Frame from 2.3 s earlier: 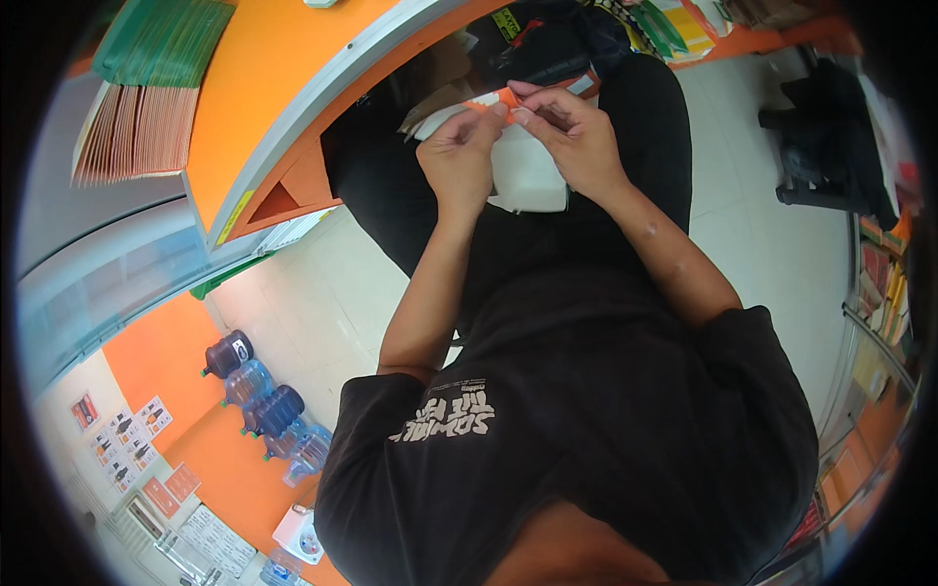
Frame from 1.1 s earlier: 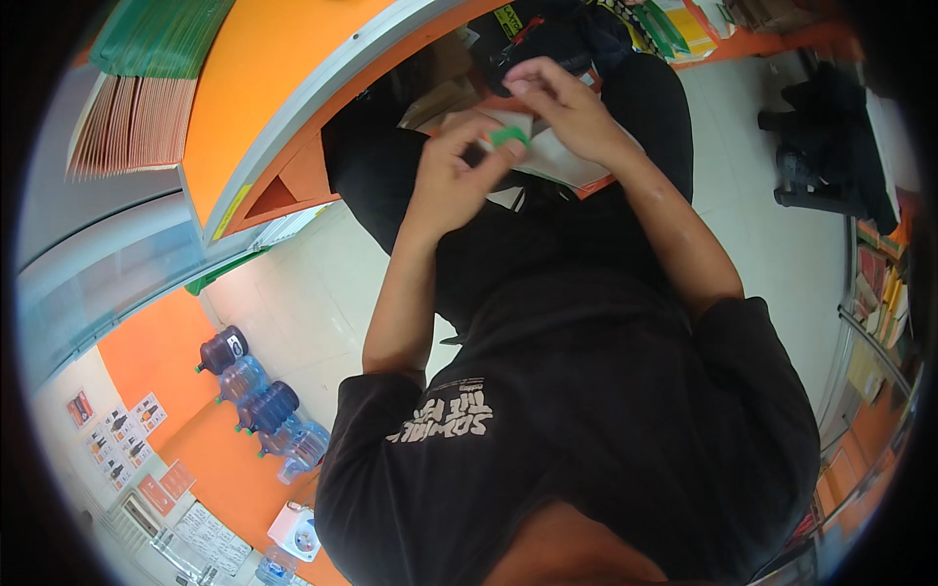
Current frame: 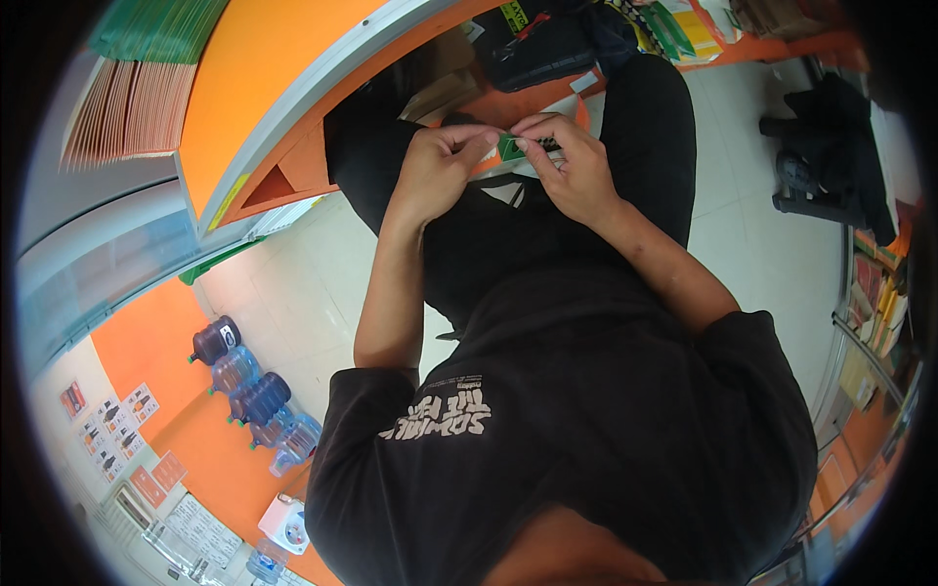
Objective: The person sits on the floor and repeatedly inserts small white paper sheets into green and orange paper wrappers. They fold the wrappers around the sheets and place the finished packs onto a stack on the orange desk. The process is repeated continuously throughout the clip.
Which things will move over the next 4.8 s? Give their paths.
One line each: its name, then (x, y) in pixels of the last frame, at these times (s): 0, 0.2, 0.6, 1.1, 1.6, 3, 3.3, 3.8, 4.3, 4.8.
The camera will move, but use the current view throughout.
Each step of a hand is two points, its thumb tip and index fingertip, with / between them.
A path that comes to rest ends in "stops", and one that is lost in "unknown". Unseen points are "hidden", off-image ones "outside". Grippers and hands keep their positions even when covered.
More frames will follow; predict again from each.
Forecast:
green, yellow and orange paper food box: (528, 144) (528, 137) (526, 142) (530, 140) (516, 144) (536, 144) (524, 150) (514, 149) (517, 178) (535, 243)
left hand: (494, 137)/(501, 139) (492, 139)/(499, 141) (495, 142)/(502, 144) (496, 144)/(499, 143) (491, 144)/(497, 144) (499, 158)/(501, 161) (502, 163)/(504, 161) (505, 174)/(505, 170) (493, 189)/(500, 187) (543, 279)/(545, 289)
right hand: (525, 145)/(527, 136) (519, 151)/(522, 143) (518, 153)/(519, 143) (521, 154)/(518, 143) (519, 151)/(516, 141) (531, 169)/(530, 156) (531, 174)/(527, 159) (530, 177)/(527, 164) (517, 203)/(518, 191) (564, 284)/(554, 277)

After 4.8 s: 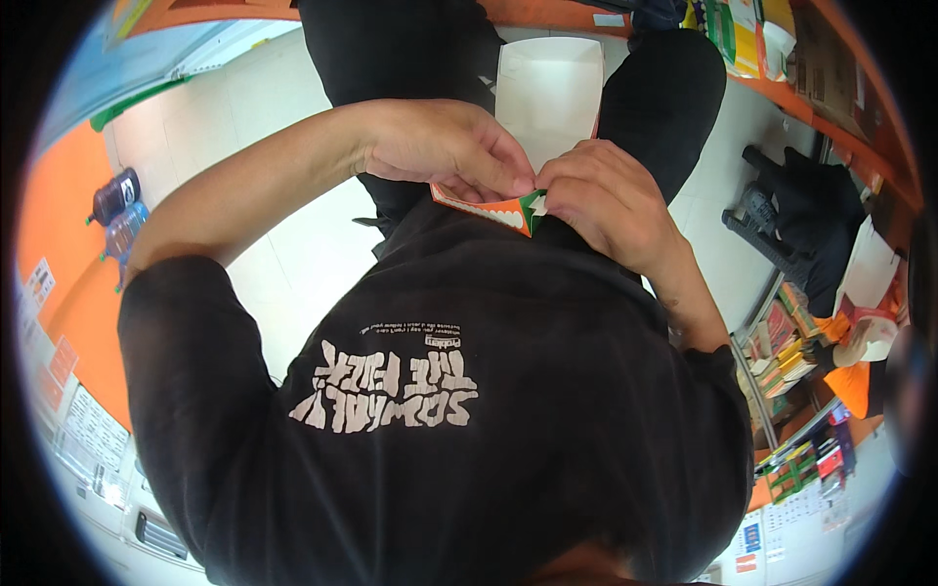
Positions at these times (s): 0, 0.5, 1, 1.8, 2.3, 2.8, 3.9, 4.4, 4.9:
green, yellow and orange paper food box: (536, 146) (542, 152) (540, 146) (548, 150) (569, 140) (573, 1) (620, 70) outside hidden
left hand: (532, 191)/(522, 202) (533, 208)/(523, 215) (536, 198)/(523, 211) (534, 199)/(521, 215) (529, 190)/(517, 191) outside outside/(627, 13) unknown
right hand: (554, 207)/(552, 195) (556, 225)/(553, 208) (558, 214)/(553, 196) (557, 208)/(556, 192) (564, 195)/(561, 177) outside (730, 8)/(698, 44) (688, 153)/outside unknown

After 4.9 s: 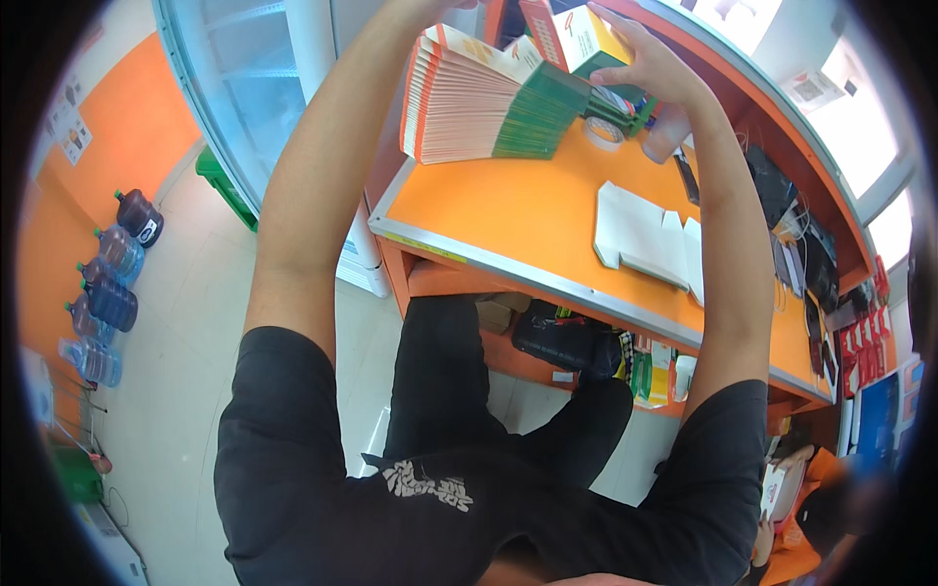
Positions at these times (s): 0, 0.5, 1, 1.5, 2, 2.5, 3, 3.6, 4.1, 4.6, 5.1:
green, yellow and orange paper food box: (575, 38) (488, 53) (486, 76) (492, 79) (488, 82) (494, 83) (502, 85) (493, 87) (503, 89) (506, 69) (506, 69)
green, yellow and orange paper food box: (660, 242) (660, 242) (660, 242) (660, 242) (660, 242) (660, 242) (660, 242) (660, 242) (660, 242) (653, 230) (639, 224)
left hand: outside (423, 23)/(412, 25) (481, 122)/(477, 65) (491, 98)/(485, 71) (469, 85)/(467, 76) (484, 67)/(476, 76) (476, 74)/(467, 77) (475, 69)/(466, 74) (432, 14)/(437, 18) (611, 254)/(605, 213) (624, 258)/(605, 249)
right hand: (591, 76)/(586, 4) (509, 46)/(509, 25) (495, 49)/(499, 39) (498, 47)/(508, 58) (489, 42)/(497, 56) (495, 43)/(509, 56) outside (479, 46)/(494, 56) (616, 117)/(619, 107) (648, 251)/(641, 247) (636, 262)/(629, 255)

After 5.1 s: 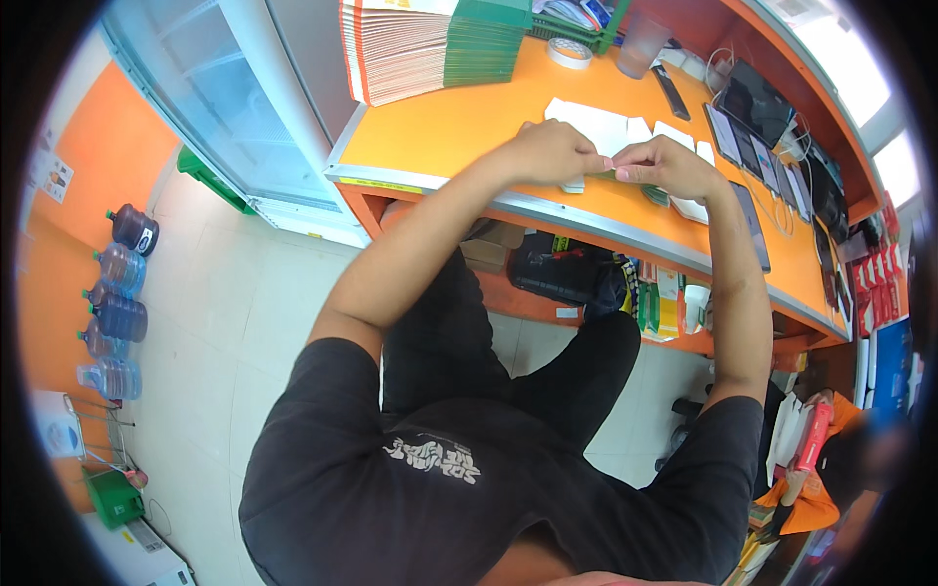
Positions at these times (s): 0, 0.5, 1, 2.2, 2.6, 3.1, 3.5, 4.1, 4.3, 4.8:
green, yellow and orange paper food box: (627, 146) (628, 150) (626, 153) (743, 278) (594, 346) (553, 325) (536, 269) (579, 297) (594, 301) (612, 305)
left hand: (606, 175)/(587, 171) (609, 166)/(591, 167) (607, 151)/(597, 160) (703, 228)/(706, 203) (549, 321)/(556, 308) (528, 301)/(533, 290) (531, 253)/(534, 252) (583, 293)/(585, 286) (595, 298)/(597, 290) (616, 297)/(619, 289)
right hand: (621, 181)/(615, 175) (635, 179)/(626, 166) (638, 147)/(630, 154) (735, 301)/(759, 290) (572, 329)/(579, 325) (534, 298)/(543, 285) (529, 297)/(548, 287) (591, 291)/(589, 287) (606, 295)/(604, 292) (623, 299)/(624, 297)

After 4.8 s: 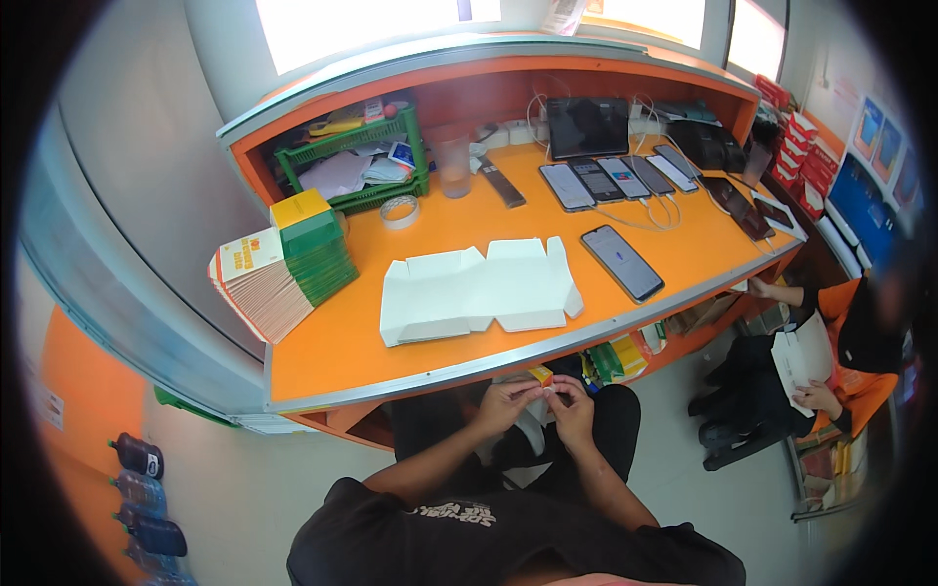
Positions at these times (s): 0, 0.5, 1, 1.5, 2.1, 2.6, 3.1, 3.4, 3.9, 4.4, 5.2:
green, yellow and orange paper food box: (533, 404) (490, 411) (480, 413) (532, 392) (521, 400) (503, 421) (491, 413) (502, 421) (510, 424) (506, 428) (520, 405)
left hand: (538, 392)/(540, 383) (489, 396)/(490, 386) (479, 394)/(482, 383) (536, 372)/(537, 362) (537, 398)/(538, 389) (526, 382)/(529, 378) (524, 393)/(523, 381) (525, 394)/(528, 386) (523, 392)/(528, 383) (521, 387)/(523, 378) (485, 382)/(509, 382)
right hand: (546, 390)/(546, 388) (493, 393)/(497, 389) (488, 396)/(489, 386) (538, 383)/(550, 381) (556, 374)/(552, 374) (538, 384)/(538, 381) (536, 385)/(532, 385) (531, 392)/(531, 388) (531, 387)/(529, 384) (526, 388)/(526, 383) (540, 416)/(547, 386)

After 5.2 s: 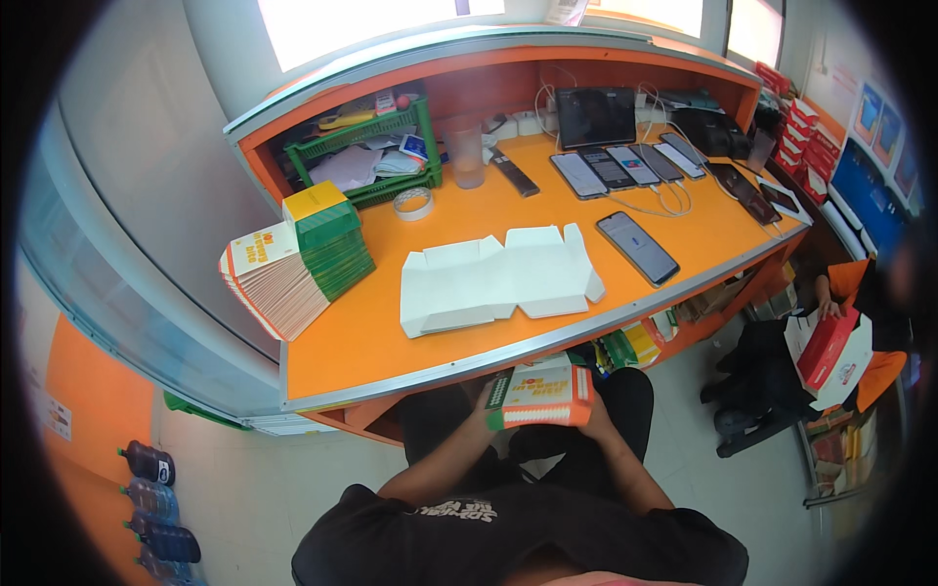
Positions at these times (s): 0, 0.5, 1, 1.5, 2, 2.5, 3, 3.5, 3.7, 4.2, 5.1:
green, yellow and orange paper food box: (539, 394) (515, 398) (534, 400) (525, 395) (527, 396) (528, 403) (529, 395) (542, 396) (555, 407) (541, 401) (542, 409)
left hand: (504, 373)/(527, 372) (545, 378)/(547, 376) (524, 371)/(526, 373) (535, 385)/(539, 378) (550, 395)/(556, 390) (554, 396)/(561, 395) (547, 393)/(553, 390) (557, 422)/(554, 411) (541, 379)/(545, 382) (530, 377)/(527, 372) (534, 383)/(531, 380)
right hand: (560, 405)/(566, 374) (553, 389)/(554, 378) (555, 378)/(557, 378) (548, 386)/(550, 380) (564, 394)/(564, 391) (568, 396)/(571, 394) (560, 399)/(558, 395) (548, 388)/(562, 374) (558, 383)/(563, 373) (555, 382)/(557, 377) (556, 386)/(556, 381)

